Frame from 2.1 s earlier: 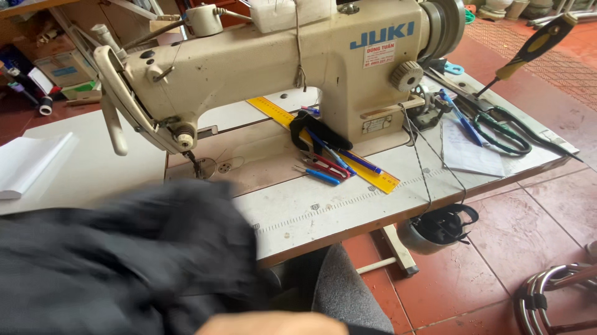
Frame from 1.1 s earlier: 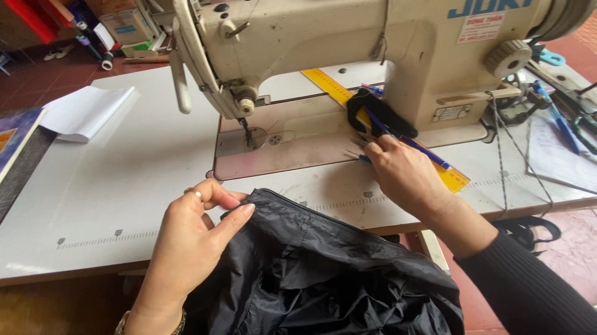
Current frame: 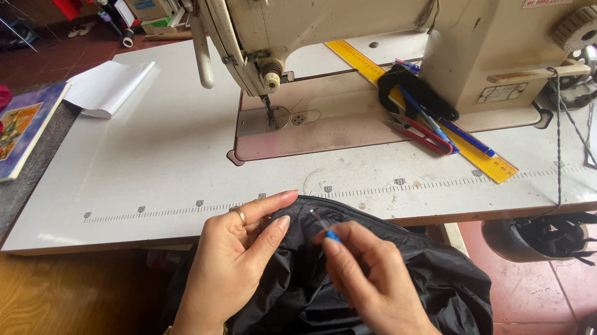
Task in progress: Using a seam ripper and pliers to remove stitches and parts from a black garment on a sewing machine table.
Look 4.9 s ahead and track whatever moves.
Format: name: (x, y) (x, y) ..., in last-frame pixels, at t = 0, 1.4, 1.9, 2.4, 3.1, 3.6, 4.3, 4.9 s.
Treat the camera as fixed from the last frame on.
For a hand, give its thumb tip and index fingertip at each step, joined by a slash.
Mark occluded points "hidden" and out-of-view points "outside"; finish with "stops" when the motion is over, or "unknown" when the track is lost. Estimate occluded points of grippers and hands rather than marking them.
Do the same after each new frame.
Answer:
black zippered garment: (322, 279) (334, 275) (334, 276) (336, 276) (336, 277) (338, 277) (342, 276) (348, 275)
blue seam ripper: (329, 234) (318, 244) (322, 245) (326, 239) (319, 247) stops
right hand: (327, 243)/(312, 244) (311, 252)/(306, 260) (313, 254)/(306, 259) (318, 245)/(312, 250) (311, 253)/(310, 266) (311, 255)/(310, 268) (311, 253)/(310, 266) (312, 249)/(310, 260)

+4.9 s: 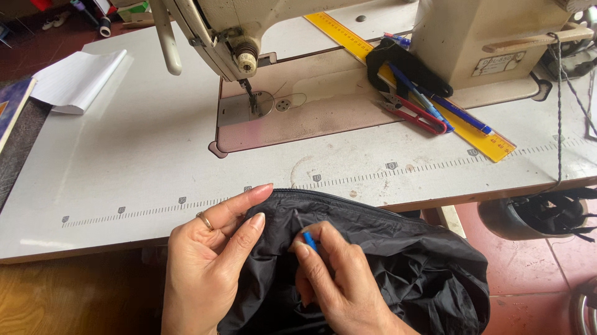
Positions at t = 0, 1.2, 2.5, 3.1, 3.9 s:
blue seam ripper: (308, 239) (309, 240) (308, 245) (327, 234) (390, 163)
left hand: (261, 220)/(267, 190) (257, 221)/(263, 191) (249, 213)/(260, 184) stops
right hand: (298, 245)/(296, 256) (298, 245)/(300, 260) (299, 254)/(302, 269) (316, 242)/(313, 258) (379, 170)/(368, 173)

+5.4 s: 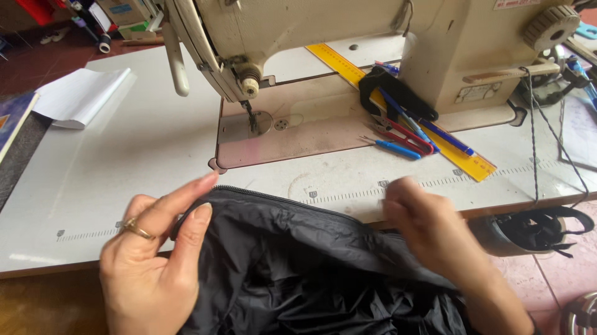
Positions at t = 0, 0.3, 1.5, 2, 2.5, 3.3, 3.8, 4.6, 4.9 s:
black zippered garment: (312, 274) (316, 274) (319, 268) (306, 275) (305, 276) (321, 278) (325, 281) (330, 279) (330, 279)
red thread snips: (404, 135) (404, 135) (383, 115) (332, 206) (323, 206) (347, 200) (366, 186) (380, 167) (371, 187)
left hand: (204, 207)/(204, 179) (234, 212)/(237, 175) (275, 209)/(278, 197) (273, 205)/(272, 196) (277, 205)/(273, 196) (285, 223)/(286, 231) (289, 226)/(288, 245) stops
right hand: (389, 206)/(393, 211) (340, 220)/(334, 209) (390, 126)/(396, 133) (330, 218)/(327, 201) (314, 217)/(318, 203) (332, 210)/(325, 193) (330, 196)/(346, 205) (376, 171)/(359, 163) (370, 190)/(343, 177)

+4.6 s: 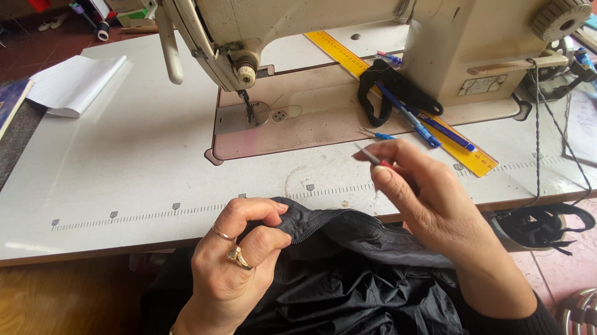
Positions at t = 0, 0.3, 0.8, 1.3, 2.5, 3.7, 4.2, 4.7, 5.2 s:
black zippered garment: (326, 279) (326, 279) (334, 279) (335, 277) (330, 280) (318, 270) (324, 285) (317, 286) (319, 283)
red thread snips: (382, 165) (371, 185) (400, 139) (437, 141) stops
left hand: (281, 223)/(282, 243) (281, 222)/(280, 243) (280, 218)/(292, 239) (280, 217)/(290, 237) (288, 232)/(289, 250) (221, 178)/(215, 188) (303, 241)/(306, 219) (309, 210)/(264, 238) (298, 207)/(255, 236)
right hand: (377, 169)/(359, 160) (370, 189)/(343, 174) (396, 144)/(396, 147) (359, 181)/(346, 167) (345, 170)/(345, 174) (394, 195)/(382, 189) (354, 191)/(356, 201) (313, 232)/(321, 225) (351, 213)/(353, 220)

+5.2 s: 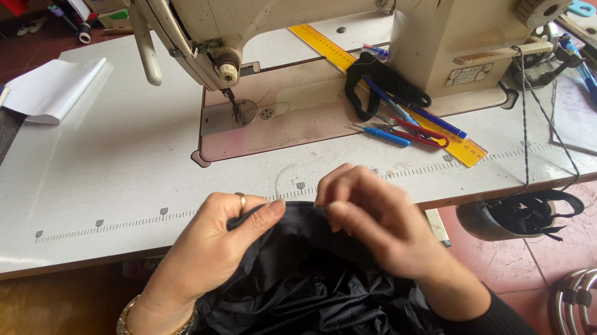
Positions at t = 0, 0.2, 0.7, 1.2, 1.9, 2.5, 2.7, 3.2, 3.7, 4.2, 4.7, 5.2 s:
black zippered garment: (308, 279) (308, 272) (322, 279) (303, 257) (297, 263) (305, 256) (309, 259) (308, 257) (333, 265) (343, 270) (328, 279) (343, 266)
left hand: (285, 204)/(242, 235) (270, 205)/(244, 235) (306, 216)/(314, 206) (204, 189)/(213, 185) (216, 179)/(261, 169) (272, 184)/(271, 200) (279, 172)/(252, 204) (267, 175)/(262, 198) (302, 163)/(328, 161) (289, 226)/(315, 241) (293, 228)/(310, 245) (272, 222)/(252, 256)
right hand: (336, 207)/(339, 214) (355, 195)/(361, 200) (340, 216)/(340, 224) (423, 193)/(431, 205) (338, 235)/(354, 231) (379, 187)/(390, 188) (338, 196)/(335, 178) (376, 157)/(381, 160) (388, 193)/(389, 199) (395, 196)/(384, 192) (344, 216)/(345, 219) (400, 196)/(402, 201)

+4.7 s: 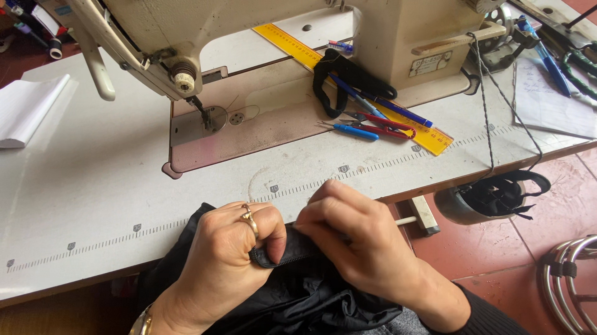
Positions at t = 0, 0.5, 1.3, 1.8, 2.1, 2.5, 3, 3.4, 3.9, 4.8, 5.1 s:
black zippered garment: (289, 288) (302, 274) (254, 271) (425, 196) (394, 242) (314, 261) (302, 270) (311, 257) (328, 259) (309, 265) (339, 274)
left hand: (255, 239)/(270, 256) (226, 237)/(207, 274) (208, 179)/(219, 182) (440, 175)/(478, 145) (320, 146)/(357, 113) (297, 190)/(286, 202) (294, 180)/(278, 216) (282, 190)/(273, 211) (266, 199)/(284, 193) (268, 197)/(272, 196) (274, 223)/(316, 228)
right hand: (303, 223)/(304, 226) (364, 196)/(367, 199) (310, 240)/(314, 243) unknown

